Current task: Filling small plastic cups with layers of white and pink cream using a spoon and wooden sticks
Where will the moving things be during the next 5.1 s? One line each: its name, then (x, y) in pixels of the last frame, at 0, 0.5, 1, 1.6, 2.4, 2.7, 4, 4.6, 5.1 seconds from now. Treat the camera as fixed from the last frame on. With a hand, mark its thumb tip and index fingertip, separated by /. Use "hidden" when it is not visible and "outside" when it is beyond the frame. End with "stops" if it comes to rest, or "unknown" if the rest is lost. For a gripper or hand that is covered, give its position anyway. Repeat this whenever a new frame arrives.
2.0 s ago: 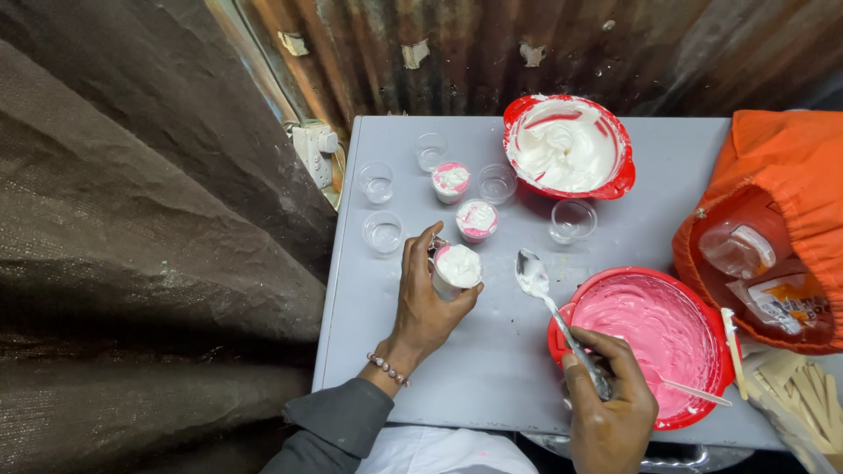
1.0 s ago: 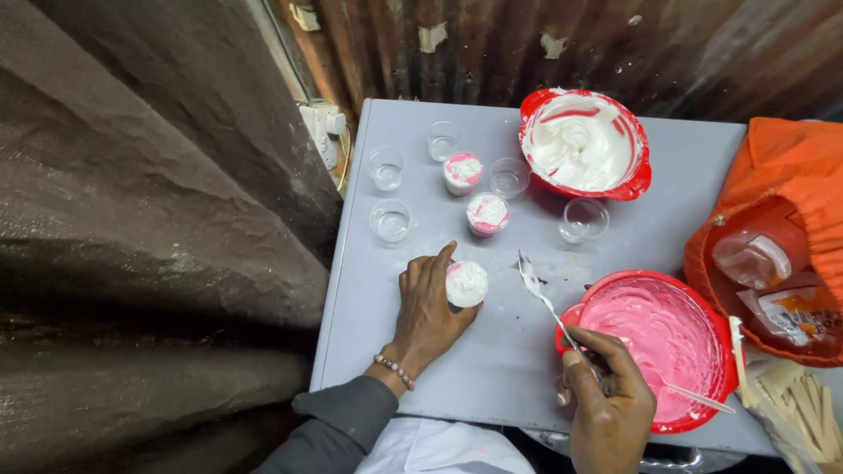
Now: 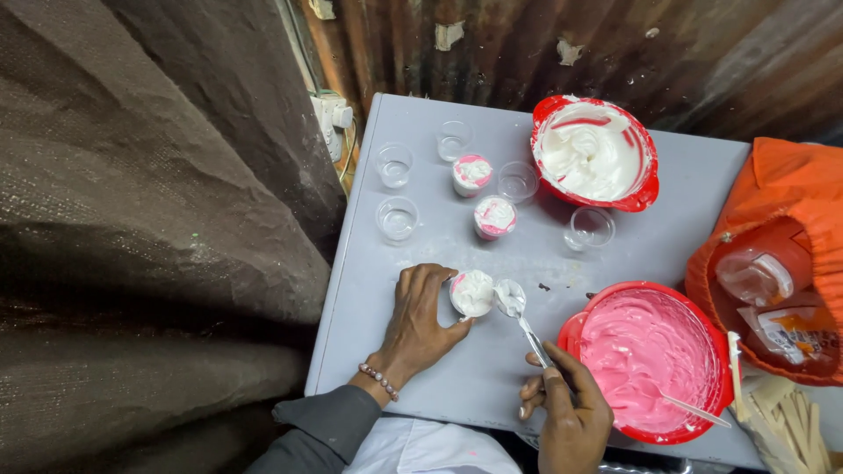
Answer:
small clear plastic cup: (396, 219) (396, 219) (396, 219) (396, 219) (396, 219) (396, 219) (396, 219) (397, 219) (405, 238)
metal spoon with white cream: (528, 332) (519, 349) (520, 346) (514, 347) (500, 335) (497, 335) (534, 311) (467, 253) (430, 253)
left hand: (470, 320)/(454, 276) (474, 318)/(464, 271) (479, 330)/(460, 270) (483, 320)/(467, 275) (476, 322)/(472, 276) (472, 323)/(472, 278) (480, 307)/(452, 241) (411, 237)/(374, 186) (416, 262)/(395, 201)
right hand: (553, 372)/(546, 344) (531, 391)/(534, 362) (525, 385)/(530, 357) (522, 383)/(524, 357) (508, 371)/(507, 345) (504, 372)/(502, 345) (543, 360)/(543, 328) (490, 285)/(484, 265) (463, 287)/(443, 257)

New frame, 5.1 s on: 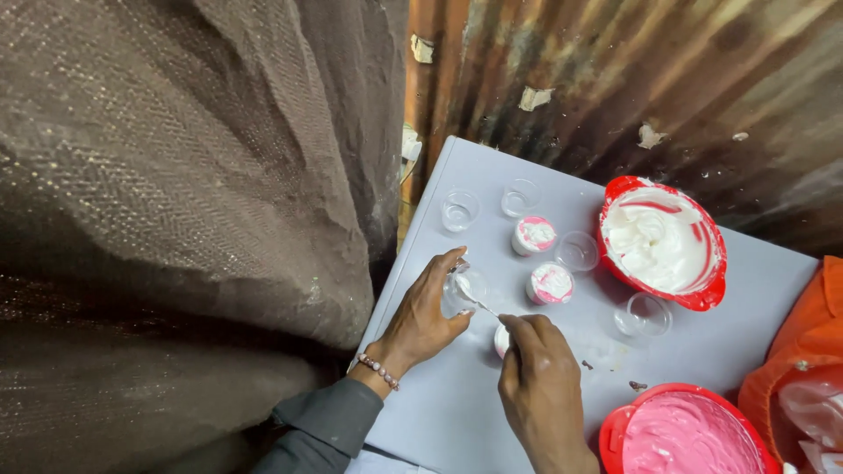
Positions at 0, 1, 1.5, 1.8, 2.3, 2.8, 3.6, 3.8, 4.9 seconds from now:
small clear plastic cup: (464, 288) (486, 307) (502, 306) (515, 320) (505, 311) (495, 302) (482, 302) (458, 302) (459, 309)
metal spoon with white cream: (490, 311) (520, 348) (547, 338) (540, 334) (538, 347) (542, 361) (549, 375) (581, 357) (730, 386)
left hand: (471, 315)/(463, 251) (479, 327)/(492, 280) (510, 340)/(501, 277) (525, 349)/(520, 299) (515, 339)/(506, 286) (506, 329)/(499, 278) (498, 337)/(484, 276) (470, 330)/(466, 266) (454, 331)/(454, 259)
right hand: (518, 353)/(502, 318) (591, 385)/(551, 357) (582, 375)/(566, 351) (555, 373)/(555, 348) (557, 390)/(554, 362) (571, 401)/(559, 376) (578, 407)/(573, 386) (618, 403)/(608, 378) (754, 445)/(743, 413)

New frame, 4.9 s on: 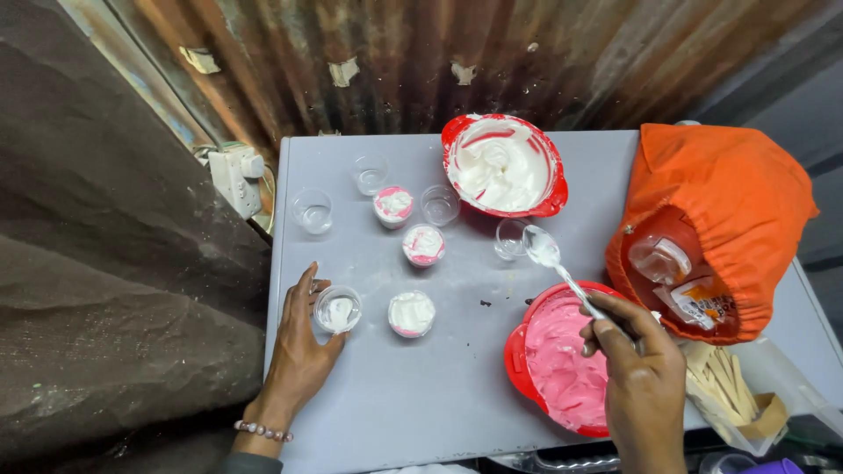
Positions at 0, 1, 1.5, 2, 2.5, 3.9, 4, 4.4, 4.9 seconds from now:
small clear plastic cup: (337, 311) (367, 300) (506, 366) (509, 374) (507, 363) (548, 355) (541, 354) (519, 364) (527, 376)
metal spoon with white cream: (569, 279) (536, 209) stops
spoon with pink cream: hidden (623, 389) (628, 373) (600, 394) (593, 408) (611, 390) (623, 387) (644, 379) (630, 392)
left hand: (346, 332)/(315, 265) (380, 333)/(340, 252) (499, 402)/(502, 316) (503, 408)/(506, 324) (501, 395)/(503, 313) (535, 380)/(543, 303) (534, 377)/(540, 304) (516, 390)/(514, 317) (518, 407)/(526, 328)
right hand: (601, 321)/(588, 296) (661, 406)/(667, 380) (666, 399)/(658, 378) (634, 416)/(612, 398) (622, 428)/(608, 416) (659, 426)/(662, 405) (663, 423)/(671, 405) (683, 409)/(673, 385) (660, 409)/(643, 391)

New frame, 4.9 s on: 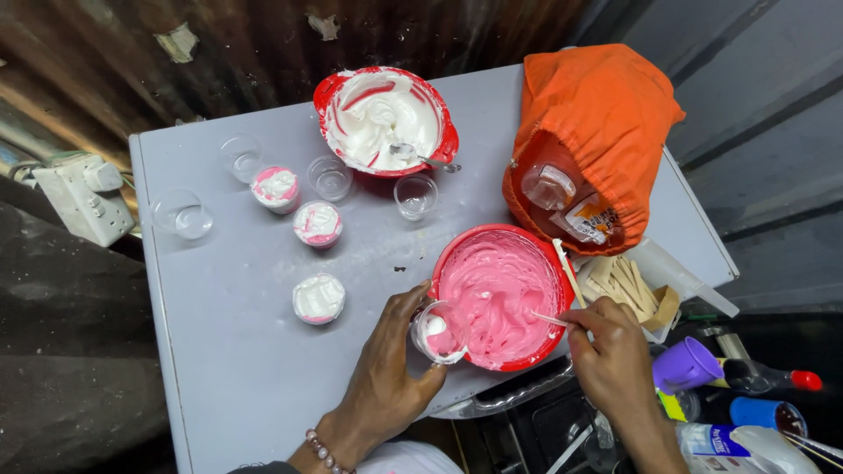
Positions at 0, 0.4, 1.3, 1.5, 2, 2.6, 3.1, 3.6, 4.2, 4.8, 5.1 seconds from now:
small clear plastic cup: (440, 332) (441, 332) (453, 314) (451, 311) (441, 308) (432, 310) (415, 302) (310, 275) (255, 252) (282, 153) (284, 109)
metal spoon with white cream: (427, 159) (427, 159) (427, 159) (427, 159) (427, 159) (427, 159) (427, 159) (427, 159) (427, 159) (415, 96) (408, 98)
spoon with pink cream: (548, 319) (541, 331) (500, 343) (501, 342) (491, 328) (470, 330) (505, 317) (542, 317) (544, 324) (544, 324) hidden
left hand: (438, 364)/(428, 284) (440, 362)/(427, 285) (449, 336)/(429, 263) (443, 338)/(424, 261) (436, 331)/(416, 264) (424, 333)/(408, 268) (421, 323)/(384, 261) (324, 300)/(249, 234) (279, 276)/(198, 215) (302, 186)/(265, 132) (305, 135)/(270, 83)
right hand: (575, 328)/(560, 315) (566, 338)/(556, 326) (549, 365)/(539, 350) (546, 366)/(542, 358) (541, 349)/(529, 342) (520, 350)/(503, 345) (549, 344)/(549, 325) (582, 333)/(569, 313) (492, 221)/(512, 194) (450, 102)/(445, 95) (432, 107)/(415, 100)

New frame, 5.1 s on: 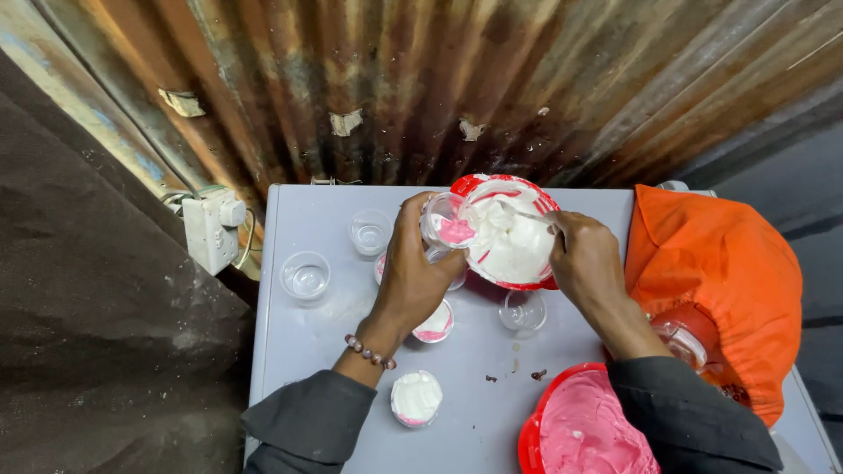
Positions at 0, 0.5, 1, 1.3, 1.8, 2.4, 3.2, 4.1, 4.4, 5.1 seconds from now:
small clear plastic cup: (448, 224) (454, 232) (462, 247) (459, 255) (478, 264) (495, 262) (505, 260) (494, 279) (476, 284) (404, 303)
metal spoon with white cream: (543, 221) (524, 246) (509, 249) (529, 246) (590, 269) (600, 324) (615, 342) (590, 357) (579, 303) (556, 264)
left hand: (462, 253)/(440, 197) (469, 257)/(444, 210) (478, 272)/(451, 223) (475, 282)/(446, 228) (505, 291)/(463, 225) (532, 287)/(488, 226) (553, 287)/(503, 224) (537, 304)/(494, 244) (513, 319)/(482, 249) (442, 330)/(413, 284)
right hand: (563, 234)/(545, 220) (533, 260)/(526, 249) (525, 259)/(516, 254) (555, 268)/(544, 255) (643, 315)/(623, 288) (679, 380)/(664, 346) (694, 402)/(668, 378) (660, 407)/(646, 385) (631, 363)/(619, 326) (578, 283)/(567, 260)

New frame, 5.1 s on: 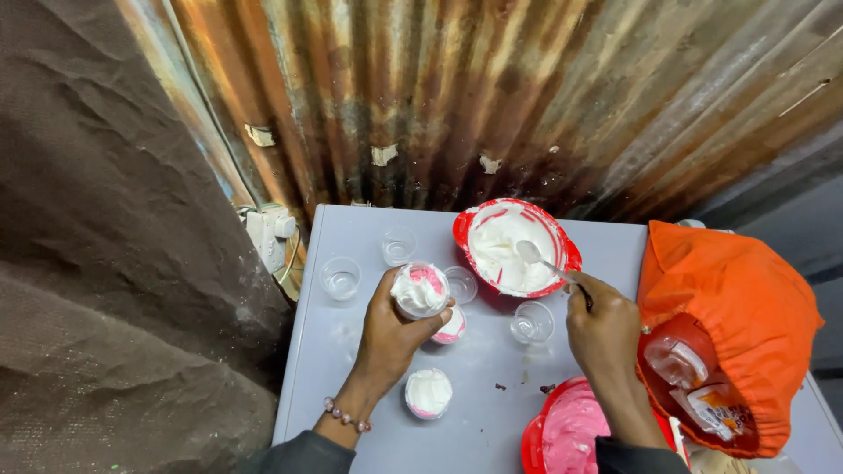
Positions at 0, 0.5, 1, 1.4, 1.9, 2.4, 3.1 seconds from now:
small clear plastic cup: (420, 291) (440, 293) (445, 289) (469, 281) (468, 284) (464, 285) (391, 315)
metal spoon with white cream: (557, 270) (544, 287) (551, 266) (535, 280) (526, 293) (523, 302) hidden
left hand: (451, 314)/(430, 276) (468, 315)/(451, 282) (474, 307)/(459, 280) (497, 303)/(481, 270) (499, 306)/(482, 263) (495, 311)/(475, 261) (420, 340)/(400, 289)
right hand: (579, 289)/(570, 271) (574, 292)/(558, 281) (589, 284)/(578, 275) (589, 330)/(584, 309) (594, 359)/(572, 335) (595, 368)/(577, 347) (556, 325)/(575, 305)

